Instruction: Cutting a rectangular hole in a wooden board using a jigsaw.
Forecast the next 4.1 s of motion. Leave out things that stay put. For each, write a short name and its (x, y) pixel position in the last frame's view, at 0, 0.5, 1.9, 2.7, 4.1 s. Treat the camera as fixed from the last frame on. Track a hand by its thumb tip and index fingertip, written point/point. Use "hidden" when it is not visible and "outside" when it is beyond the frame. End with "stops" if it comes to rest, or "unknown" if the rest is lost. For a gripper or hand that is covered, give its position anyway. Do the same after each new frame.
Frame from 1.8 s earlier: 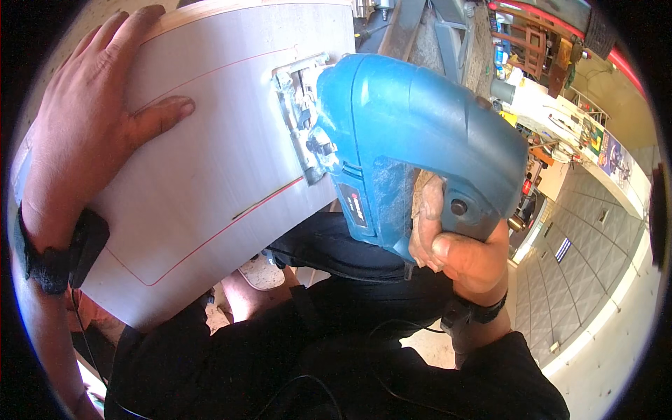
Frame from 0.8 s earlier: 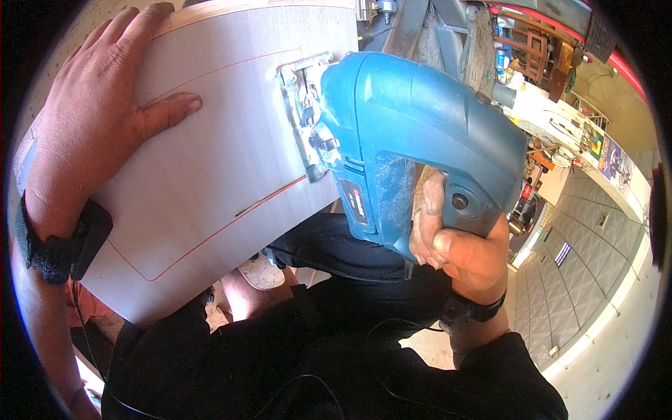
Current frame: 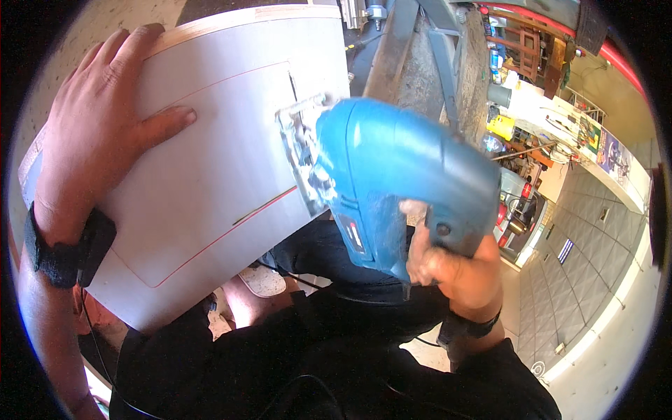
blue electric jigsaw: (394, 176) (391, 219) (484, 205) (470, 210) (394, 154)
left hand: (147, 114)/(145, 34) (141, 116)/(138, 37) (257, 88)/(277, 0) unknown
right hand: (418, 259)/(407, 204) (410, 302)/(413, 270) (505, 270)/(481, 212) (478, 284)/(463, 235) (428, 239)/(420, 207)

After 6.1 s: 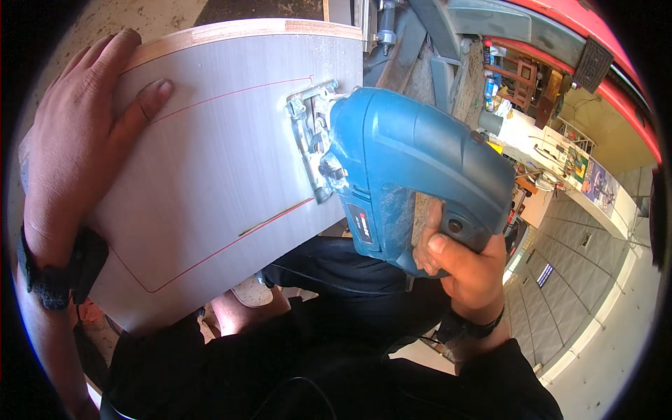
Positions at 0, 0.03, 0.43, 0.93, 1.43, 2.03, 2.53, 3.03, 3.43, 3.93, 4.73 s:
blue electric jigsaw: (410, 170) (409, 170) (410, 169) (410, 167) (410, 166) (411, 165) (411, 162) (413, 162) (414, 164) (397, 161) (408, 162)
right hand: (432, 241)/(431, 197) (432, 241)/(431, 196) (432, 240)/(431, 192) (433, 241)/(431, 191) (435, 240)/(434, 186) (432, 241)/(436, 207) (432, 240)/(436, 208) (433, 240)/(436, 204) (429, 240)/(429, 212) (410, 236)/(400, 201) (427, 239)/(429, 205)

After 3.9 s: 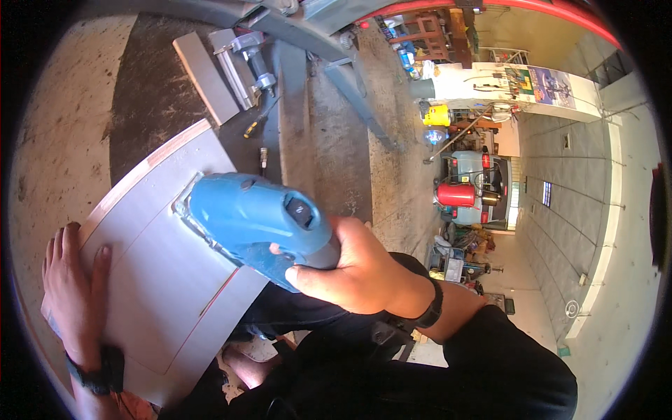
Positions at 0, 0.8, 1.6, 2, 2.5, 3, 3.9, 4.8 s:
blue electric jigsaw: (257, 223) (275, 213) (278, 209) (276, 206) (275, 207) (273, 208) (272, 204) (270, 202)
right hand: (292, 275)/(280, 249) (316, 268)/(308, 238) (320, 261)/(311, 225) (320, 259)/(310, 226) (318, 257)/(309, 227) (314, 258)/(306, 229) (313, 255)/(307, 226) (311, 253)/(306, 222)

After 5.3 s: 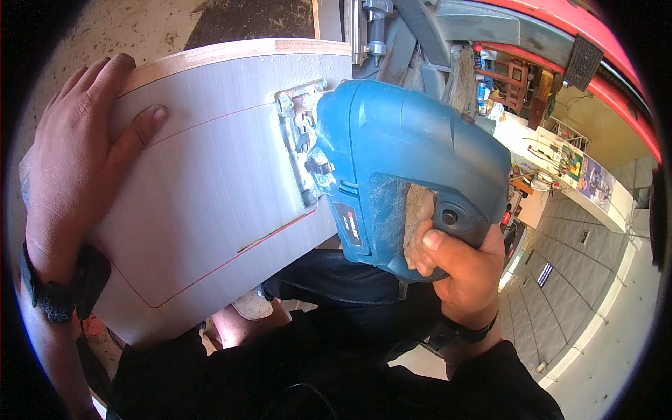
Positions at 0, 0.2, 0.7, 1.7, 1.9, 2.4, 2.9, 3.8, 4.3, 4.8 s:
left hand: (147, 108)/(124, 68) (135, 111)/(121, 65) (133, 110)/(118, 64) (133, 111)/(119, 67) (136, 113)/(119, 68) (134, 111)/(118, 67) (134, 108)/(118, 63) (146, 110)/(128, 70) stops
right hand: (423, 239)/(423, 206) (422, 237)/(424, 205) (427, 235)/(426, 201) (425, 232)/(426, 202) (427, 228)/(424, 202) (426, 232)/(427, 202) (426, 231)/(428, 197) (431, 222)/(425, 201) stops

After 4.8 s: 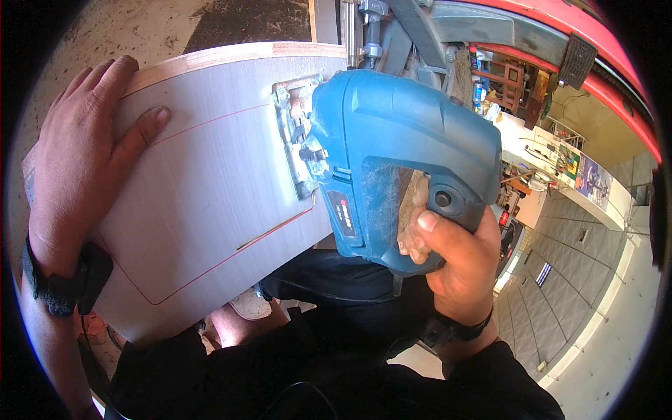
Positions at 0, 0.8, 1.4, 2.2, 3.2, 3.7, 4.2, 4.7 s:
blue electric jigsaw: (394, 152) (393, 151) (393, 150) (395, 148) (394, 148) (393, 147) (393, 148) (467, 200)
right hand: (423, 219)/(419, 194) (424, 218)/(421, 193) (424, 217)/(422, 191) (423, 214)/(418, 191) (423, 214)/(421, 194) (421, 212)/(420, 191) (417, 214)/(411, 186) (491, 280)/(478, 232)

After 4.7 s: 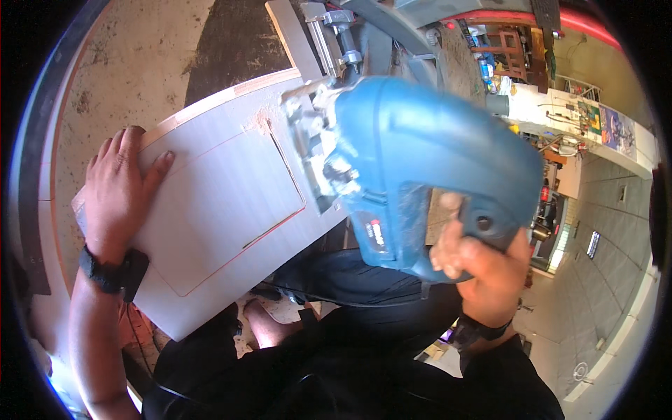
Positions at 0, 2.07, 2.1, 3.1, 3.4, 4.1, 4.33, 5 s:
blue electric jigsaw: (417, 166) (448, 203) (441, 207) (367, 230) (374, 231) (358, 229) (354, 228) (345, 194)
left hand: (157, 160)/(136, 135) (169, 162)/(141, 110) (165, 169)/(138, 116) (150, 184)/(128, 130) (154, 183)/(130, 131) (155, 182)/(131, 130) (158, 185)/(134, 131) (166, 185)/(137, 134)
right hand: (460, 242)/(446, 196) (472, 232)/(457, 210) (466, 237)/(451, 214) (390, 264)/(381, 238) (395, 269)/(389, 243) (378, 264)/(372, 242) (370, 256)/(369, 241) (369, 216)/(364, 208)

